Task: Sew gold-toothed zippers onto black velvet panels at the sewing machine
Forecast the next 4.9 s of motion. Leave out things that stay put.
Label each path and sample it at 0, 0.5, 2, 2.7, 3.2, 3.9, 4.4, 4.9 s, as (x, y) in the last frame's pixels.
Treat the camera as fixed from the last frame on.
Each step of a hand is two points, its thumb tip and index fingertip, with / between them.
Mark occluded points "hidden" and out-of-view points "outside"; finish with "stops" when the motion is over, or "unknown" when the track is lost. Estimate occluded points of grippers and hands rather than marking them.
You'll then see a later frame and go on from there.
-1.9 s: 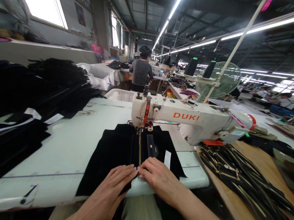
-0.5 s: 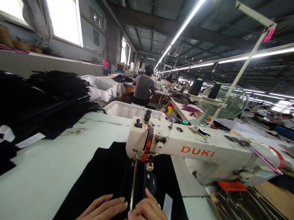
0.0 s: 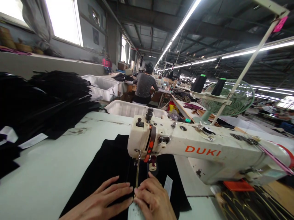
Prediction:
black velvet panels with gold zipper: (126, 174) (123, 159) (122, 151) (120, 153) (121, 154) (122, 152) (121, 152) (121, 167)
left hand: (120, 217)/(136, 202) (118, 212)/(136, 178) (125, 192)/(137, 177) (122, 181)/(136, 178) (121, 177)/(134, 177) (122, 175)/(141, 176) (124, 181)/(136, 171) unknown
right hand: (136, 194)/(134, 197) (138, 176)/(133, 176) (142, 160)/(139, 158) (138, 171)/(136, 170) (137, 171)/(138, 174) (140, 170)/(136, 169) (148, 164)/(146, 168) (157, 159)/(155, 168)

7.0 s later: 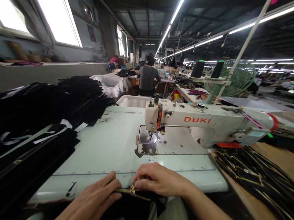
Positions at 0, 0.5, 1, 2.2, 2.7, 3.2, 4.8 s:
black velvet panels with gold zipper: (131, 205) (134, 204) (143, 201) (141, 198) (141, 199) (140, 202) (142, 178)
left hand: (120, 192)/(121, 193) (115, 188)/(111, 204) (134, 195)/(135, 174) unknown
right hand: (132, 190)/(130, 191) (149, 183)/(150, 184) (132, 182)/(132, 184) (148, 176)/(150, 186) (144, 186)/(152, 184) (142, 180)/(144, 184) (137, 170)/(142, 172)

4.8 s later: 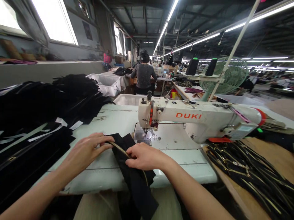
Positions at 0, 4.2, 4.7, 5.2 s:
gold-toothed black zipper: hidden hidden (262, 148) (153, 160)
right hand: (129, 164)/(134, 165) (261, 157)/(255, 157) (261, 143)/(263, 150) (155, 155)/(155, 167)

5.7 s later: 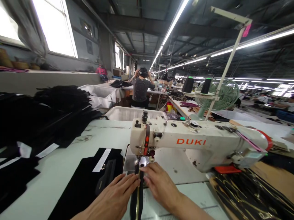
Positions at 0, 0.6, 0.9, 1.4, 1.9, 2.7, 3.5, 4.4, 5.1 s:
black velvet panel with white label: (90, 183) (102, 191) (118, 194) (115, 188) (109, 200) (112, 190) (113, 175) (114, 174) (111, 188)
gold-toothed black zipper: (138, 196) (139, 193) (140, 196) (140, 200) (141, 210) (141, 199) (140, 186) (141, 184) (142, 199)
left hand: (122, 204)/(146, 187) (120, 162)/(117, 164) (128, 164)/(130, 158) (131, 179)/(136, 169) (129, 180)/(139, 172) (134, 193)/(140, 174) (129, 192)/(141, 171) (131, 184)/(140, 166) (133, 215)/(142, 184)
right hand: (146, 178)/(139, 174) (139, 187)/(136, 176) (139, 189)/(137, 177) (141, 186)/(137, 178) (143, 190)/(137, 186) (144, 186)/(137, 176) (140, 184)/(138, 176) (142, 179)/(139, 168) (154, 189)/(143, 174)

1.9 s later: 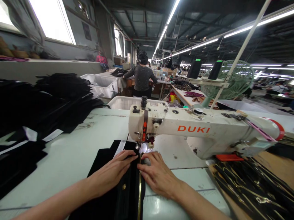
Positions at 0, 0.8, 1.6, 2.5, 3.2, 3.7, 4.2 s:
black velvet panel with white label: (110, 180) (113, 172) (113, 159) (114, 159) (112, 171) (112, 168) (111, 163)
gold-toothed black zipper: (140, 189) (140, 180) (140, 170) (140, 168) (141, 181) (141, 175) (161, 157)
left hand: (129, 164)/(139, 158) (134, 175)/(139, 159) (129, 174)/(140, 157) (132, 168)/(140, 152) (133, 193)/(141, 168) unknown
right hand: (142, 173)/(136, 169) (144, 169)/(137, 161) (140, 167)/(138, 160) (141, 163)/(139, 154) (153, 172)/(143, 159) (139, 209)/(135, 202) (160, 162)/(163, 172)

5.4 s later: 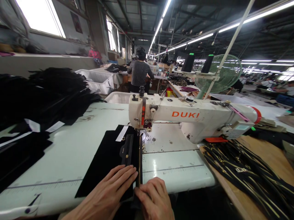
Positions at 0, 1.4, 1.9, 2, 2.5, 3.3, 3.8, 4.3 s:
black velvet panel with white label: (110, 160) (113, 143) (115, 146) (115, 146) (115, 147) (115, 136) (117, 129) (117, 127)
gold-toothed black zipper: (140, 164) (139, 149) (140, 156) (140, 157) (140, 159) (139, 145) (139, 143) (139, 141)
left hand: (116, 191)/(140, 174) (130, 170)/(143, 162) (132, 180)/(145, 162) (131, 186)/(143, 163) (130, 187)/(143, 163) (130, 167)/(141, 152) (130, 158)/(140, 140) (130, 156)/(138, 138)
right hand: (143, 195)/(134, 190) (145, 142)/(142, 139) (145, 139)/(145, 139) (145, 139)/(145, 140) (146, 131)/(145, 129) (148, 141)/(141, 135) (146, 145)/(139, 145) (146, 144)/(138, 138)

